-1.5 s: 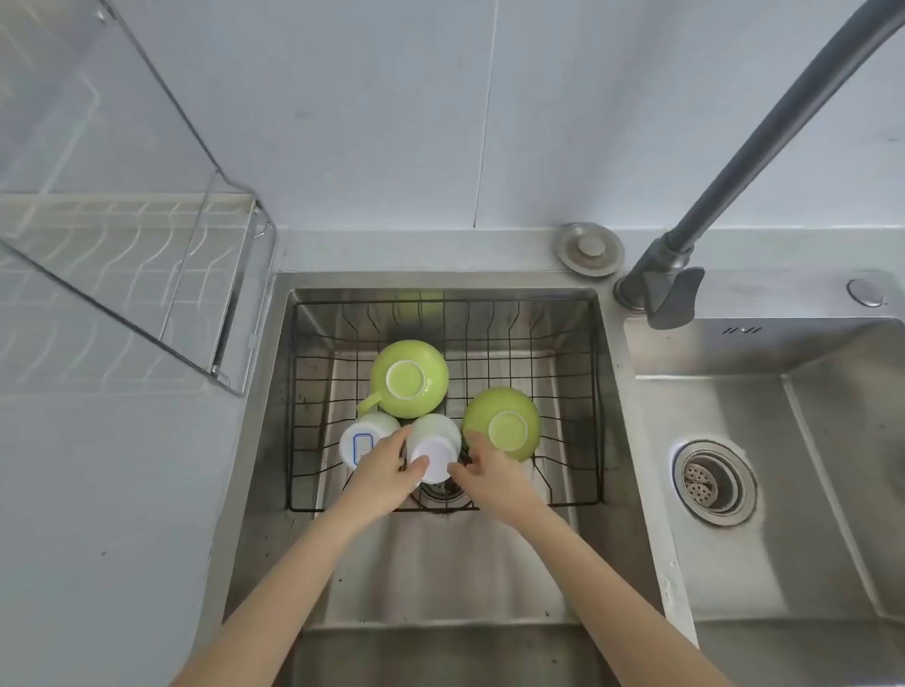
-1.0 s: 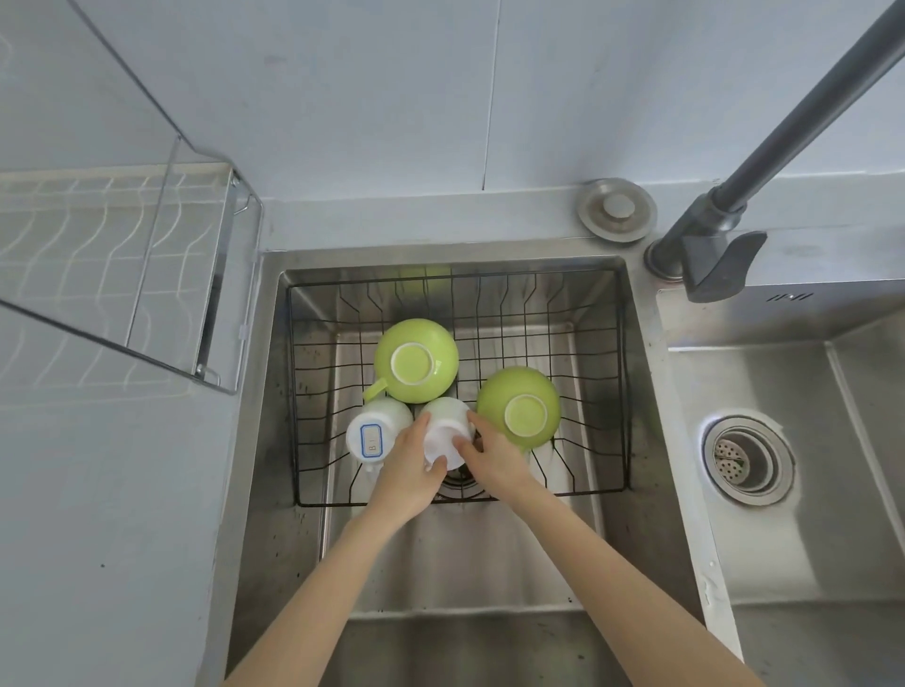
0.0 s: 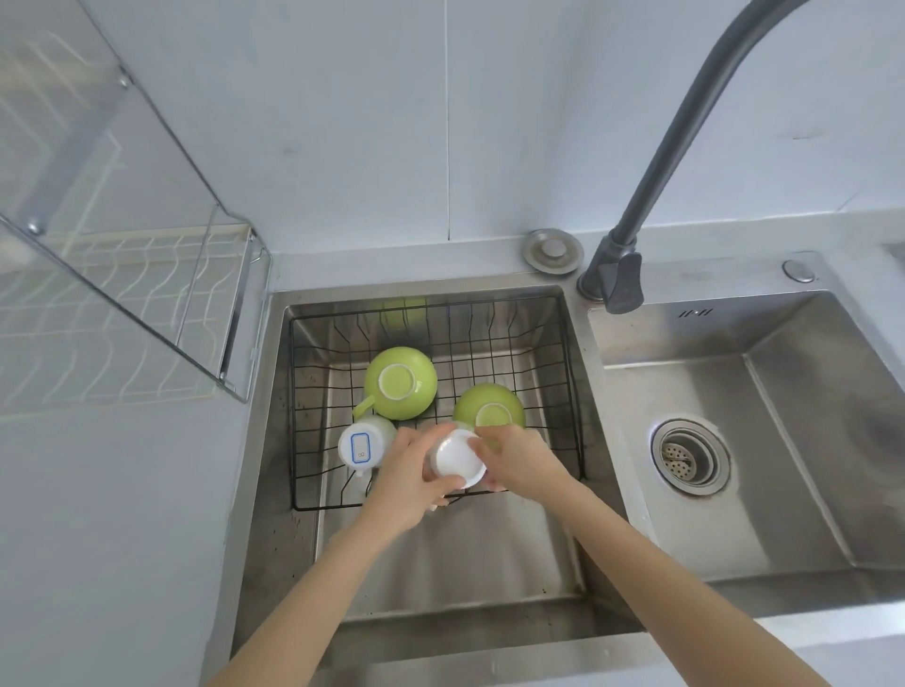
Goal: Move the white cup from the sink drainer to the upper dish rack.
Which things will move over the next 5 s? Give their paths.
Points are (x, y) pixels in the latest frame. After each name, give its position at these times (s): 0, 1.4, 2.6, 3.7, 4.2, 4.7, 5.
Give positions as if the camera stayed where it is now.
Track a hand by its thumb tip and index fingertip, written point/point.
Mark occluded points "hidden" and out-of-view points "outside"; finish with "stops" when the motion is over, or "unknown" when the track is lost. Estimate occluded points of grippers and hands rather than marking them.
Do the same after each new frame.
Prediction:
plain white cup: (458, 458) (436, 464) (41, 471) outside outside stops
left hand: (454, 476)/(455, 427) (450, 481)/(424, 428) outside outside outside outside outside
right hand: (476, 442)/(467, 450) (446, 496)/(448, 422) (31, 516)/(39, 395) outside outside outside outside

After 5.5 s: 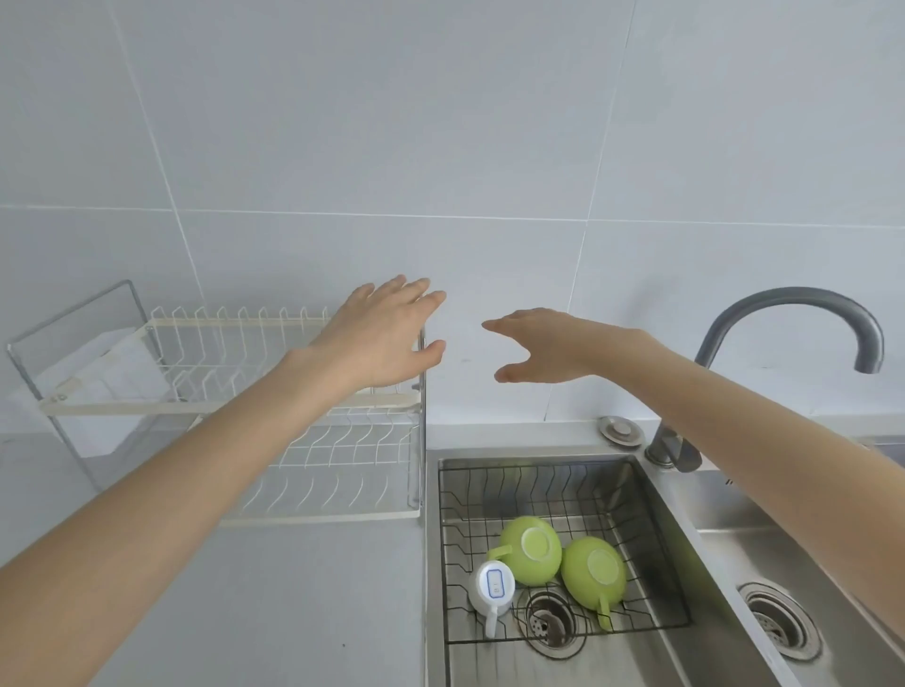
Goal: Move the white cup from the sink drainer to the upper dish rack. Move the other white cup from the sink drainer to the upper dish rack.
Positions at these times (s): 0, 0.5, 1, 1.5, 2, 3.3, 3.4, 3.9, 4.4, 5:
white cup with blue label: (492, 586) (492, 586) (492, 586) (492, 586) (493, 586) (533, 550) (534, 543) (514, 543) (405, 517) (310, 406)
left hand: (442, 336)/(441, 282) (529, 422)/(515, 370) (523, 508)/(505, 468) (496, 568)/(480, 547) (493, 577)/(489, 563) (538, 581)/(523, 526) (541, 576)/(529, 520) (512, 574)/(502, 510) (397, 544)/(388, 475) (294, 424)/(297, 363)
right hand: (492, 369)/(481, 316) (582, 423)/(567, 381) (568, 534)/(551, 485) (529, 587)/(519, 556) (507, 584)/(508, 568) (544, 527)/(532, 526) (553, 522)/(533, 518) (525, 568)/(508, 512) (411, 544)/(416, 480) (318, 425)/(330, 361)

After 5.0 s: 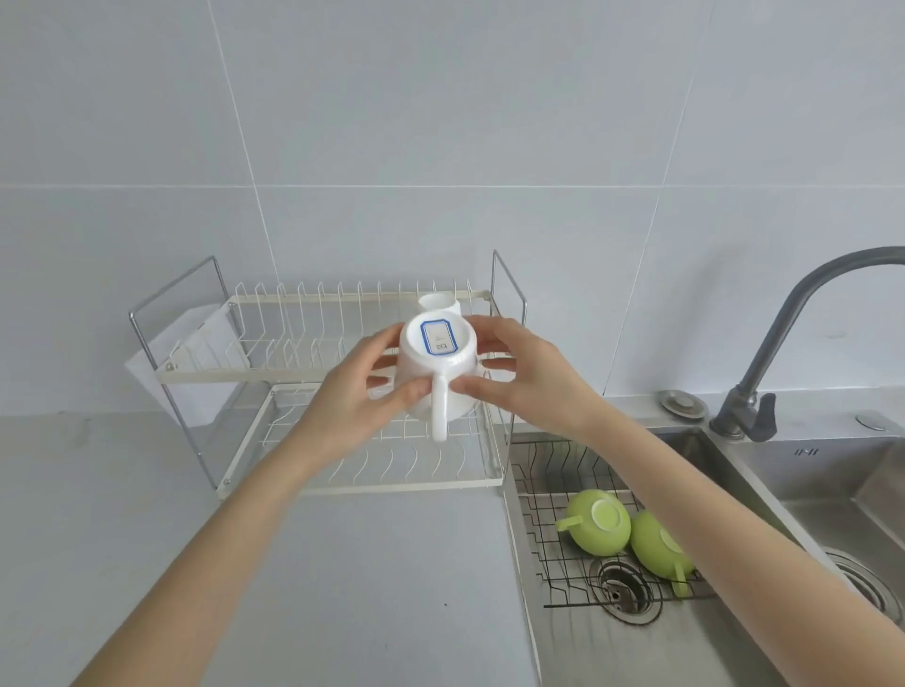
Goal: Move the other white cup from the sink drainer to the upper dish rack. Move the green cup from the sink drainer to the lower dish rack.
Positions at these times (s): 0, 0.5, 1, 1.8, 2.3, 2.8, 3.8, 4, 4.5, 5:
white cup with blue label: (438, 363) (366, 277) (367, 313) (360, 328) stops
left hand: (431, 378)/(421, 322) (359, 285)/(355, 245) (364, 315)/(360, 289) (358, 324)/(354, 307) (339, 303)/(338, 275) (437, 311)/(436, 269) (664, 419)/(642, 379) (677, 436)/(652, 399) (686, 498)/(656, 476) (676, 533)/(653, 534)
right hand: (450, 380)/(453, 320) (374, 288)/(372, 228) (374, 316)/(369, 279) (364, 329)/(365, 304) (377, 310)/(367, 265) (483, 334)/(474, 280) (706, 439)/(679, 389) (717, 450)/(690, 404) (712, 502)/(693, 469) (692, 534)/(687, 522)

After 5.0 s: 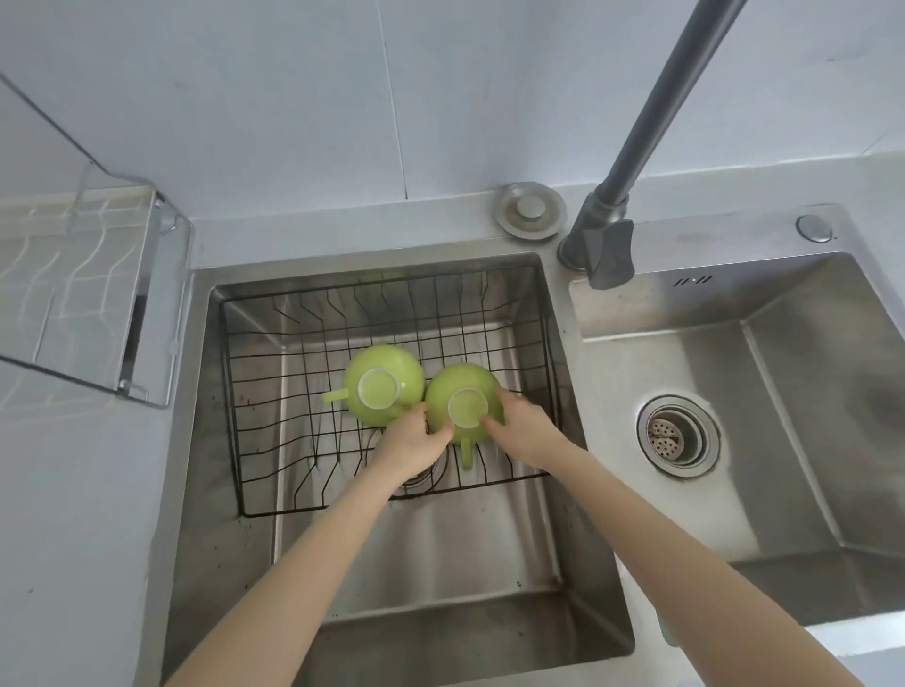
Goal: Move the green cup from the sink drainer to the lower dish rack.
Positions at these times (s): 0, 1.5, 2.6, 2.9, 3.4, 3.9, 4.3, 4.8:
green cup: (464, 401) (460, 397) (259, 488) (109, 524) outside outside outside (39, 315)
left hand: (453, 421)/(437, 411) (450, 424)/(438, 402) (211, 611)/(134, 474) (37, 654)/outside outside outside outside outside
right hand: (480, 415)/(493, 388) (475, 386)/(497, 354) (242, 622)/(283, 419) (60, 666)/(107, 452) outside outside outside/(23, 284) outside/(51, 273)

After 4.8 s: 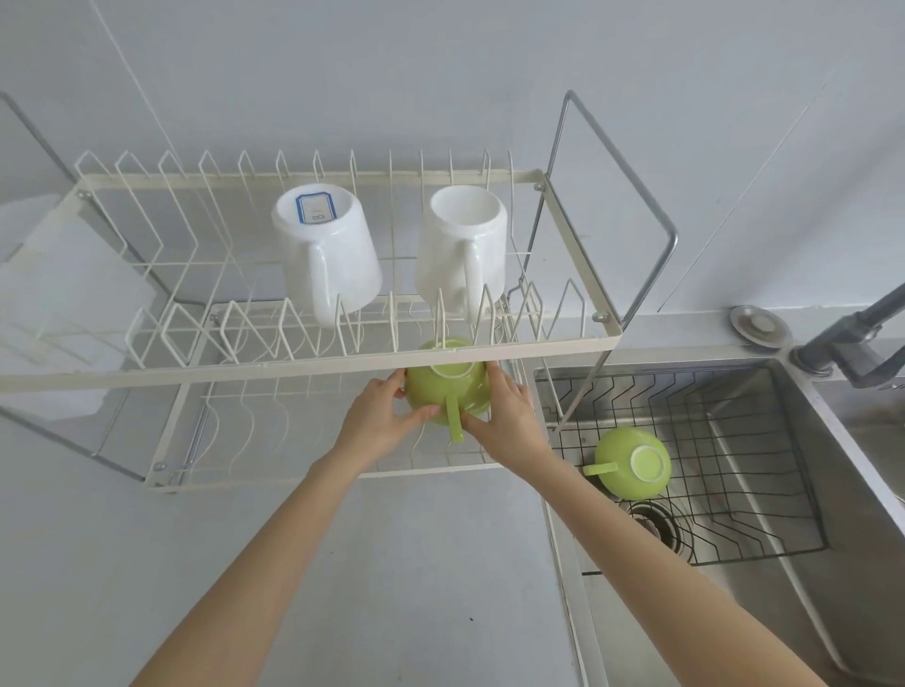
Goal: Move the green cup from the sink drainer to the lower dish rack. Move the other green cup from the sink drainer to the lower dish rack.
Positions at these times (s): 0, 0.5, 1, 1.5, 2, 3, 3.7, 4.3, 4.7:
green cup: (632, 463) (632, 463) (632, 463) (632, 463) (632, 463) (632, 463) (638, 461) (652, 466) (705, 495)
left hand: (438, 405)/(412, 362) (442, 409)/(414, 362) (438, 405)/(411, 361) (460, 485)/(437, 418) (580, 570)/(552, 489) (692, 487)/(654, 444) (644, 455)/(615, 424) (654, 449)/(630, 431) (704, 497)/(670, 459)
right hand: (449, 410)/(482, 352) (444, 418)/(481, 351) (478, 418)/(494, 341) (498, 510)/(509, 420) (615, 575)/(622, 492) (703, 503)/(696, 463) (650, 471)/(656, 469) (674, 468)/(669, 464) (731, 474)/(710, 470)

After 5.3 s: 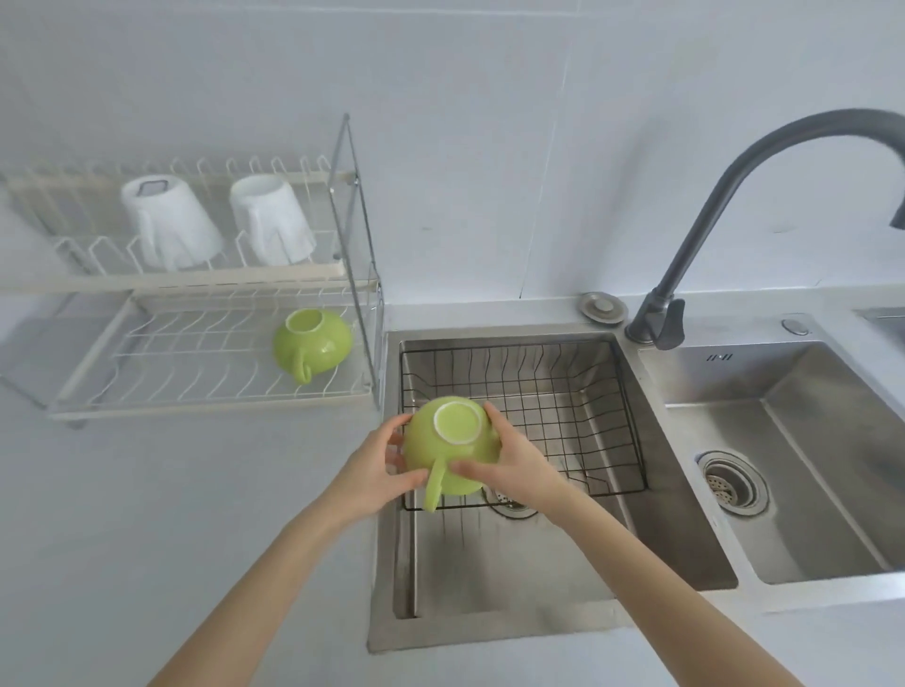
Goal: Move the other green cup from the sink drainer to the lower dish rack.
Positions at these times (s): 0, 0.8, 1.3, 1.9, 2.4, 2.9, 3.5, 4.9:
green cup: (451, 445) (246, 431) (205, 363) (208, 348) (209, 349) (213, 346) (239, 346) (239, 349)
left hand: (428, 475)/(413, 413) (232, 466)/(218, 398) (197, 393)/(182, 343) (193, 371)/(188, 333) (182, 354)/(177, 324) (216, 356)/(206, 320) (243, 355)/(224, 312) (241, 360)/(222, 316)
right hand: (442, 467)/(478, 399) (221, 472)/(287, 373) (190, 397)/(234, 317) (199, 372)/(231, 323) (238, 331)/(259, 286) (288, 354)/(321, 307) (301, 354)/(332, 307) (298, 360)/(334, 311)

